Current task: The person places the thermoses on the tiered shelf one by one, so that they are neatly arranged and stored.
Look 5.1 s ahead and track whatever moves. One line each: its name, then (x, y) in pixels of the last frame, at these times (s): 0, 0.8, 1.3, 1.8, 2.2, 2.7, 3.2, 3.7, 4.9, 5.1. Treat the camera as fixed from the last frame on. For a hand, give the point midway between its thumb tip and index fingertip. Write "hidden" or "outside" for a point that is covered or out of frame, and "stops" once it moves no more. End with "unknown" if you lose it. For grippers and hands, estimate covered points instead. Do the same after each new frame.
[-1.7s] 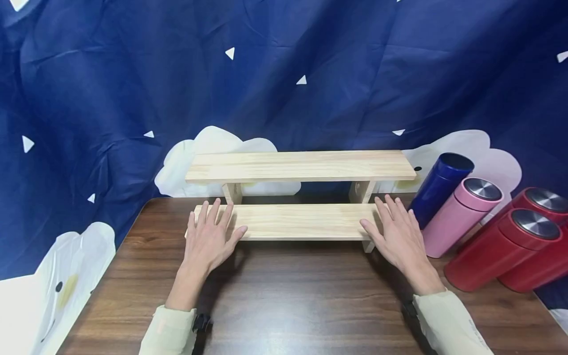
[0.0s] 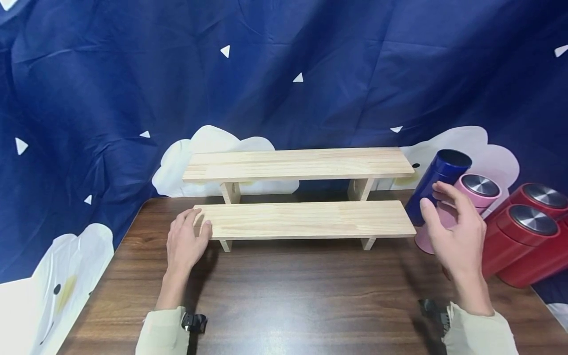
red thermos with steel lid: (502, 246) (502, 246) (502, 246) (502, 246) (502, 246) (502, 246) (502, 246) (497, 245) (505, 236) (506, 230)
left hand: (211, 215) (202, 218) stops
right hand: (437, 191) (534, 194) (558, 215) unknown

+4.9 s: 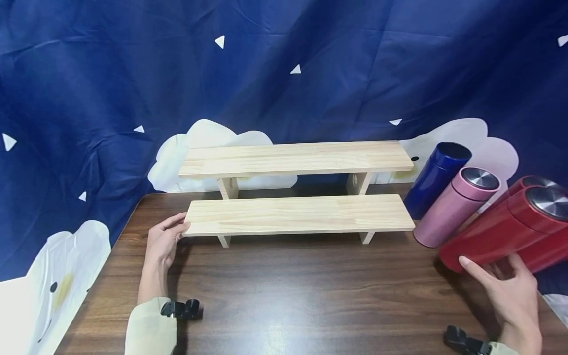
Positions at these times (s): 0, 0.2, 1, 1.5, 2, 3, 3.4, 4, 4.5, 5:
red thermos with steel lid: (506, 231) (507, 225) (464, 195) (430, 172) (401, 151) (359, 114) (341, 103) (298, 100) (275, 105) (260, 111)
right hand: (476, 253) (474, 246) (433, 220) (404, 199) (383, 180) (346, 145) (331, 136) (298, 130) (280, 132) (266, 138)

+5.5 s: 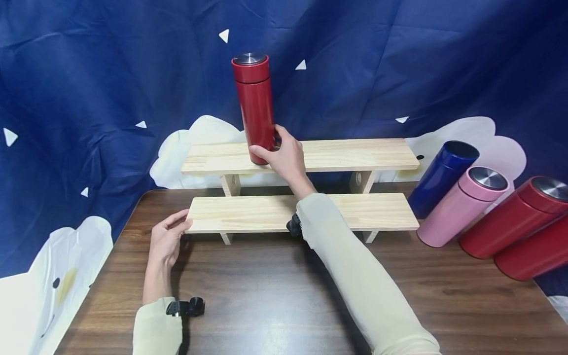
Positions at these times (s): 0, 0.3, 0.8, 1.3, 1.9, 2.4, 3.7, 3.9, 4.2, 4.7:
right hand: (268, 135) (269, 136) (278, 140) (299, 138) (331, 141) (353, 152) (430, 180) (439, 183) (465, 191) (484, 210)

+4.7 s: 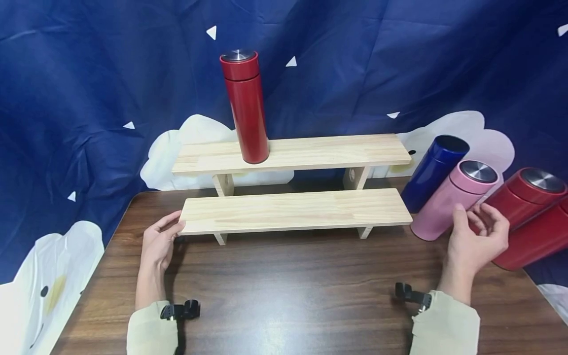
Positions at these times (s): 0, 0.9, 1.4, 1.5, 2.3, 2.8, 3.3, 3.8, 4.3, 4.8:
pink thermos with steel lid: (452, 200) (452, 200) (455, 201) (455, 201) (458, 200) (470, 194) (482, 182) (478, 180) (460, 174) (449, 162)
right hand: (475, 204) (446, 219) (442, 218) (441, 218) (438, 216) (441, 211) (447, 202) (438, 193) (424, 187) (411, 179)

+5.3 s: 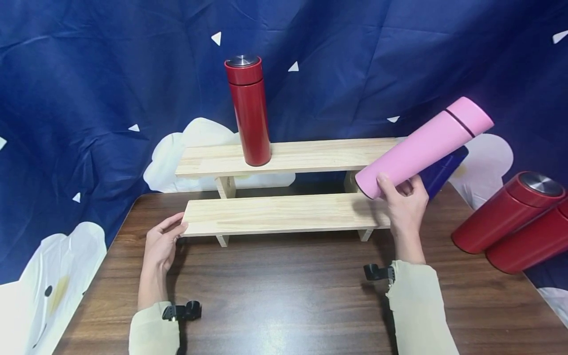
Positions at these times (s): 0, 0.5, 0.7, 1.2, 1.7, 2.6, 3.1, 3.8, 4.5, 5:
pink thermos with steel lid: (424, 148) (407, 133) (401, 126) (380, 117) (360, 112) (325, 106) (312, 104) (307, 104) stops
right hand: (392, 173) (378, 160) (373, 156) (358, 147) (342, 142) (320, 135) (313, 132) (311, 132) (315, 132) (330, 133)

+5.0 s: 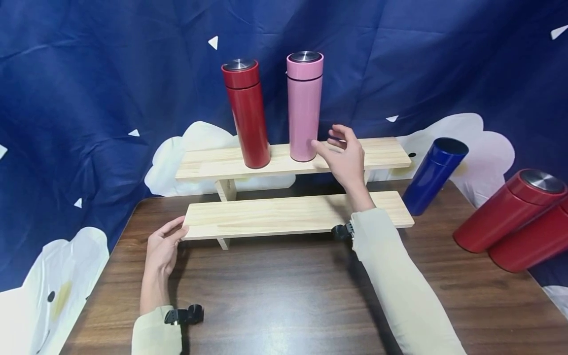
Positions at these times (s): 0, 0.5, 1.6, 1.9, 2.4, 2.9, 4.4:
right hand: (328, 134) (350, 137) (401, 159) (410, 169) (427, 181) (432, 193) (426, 193)

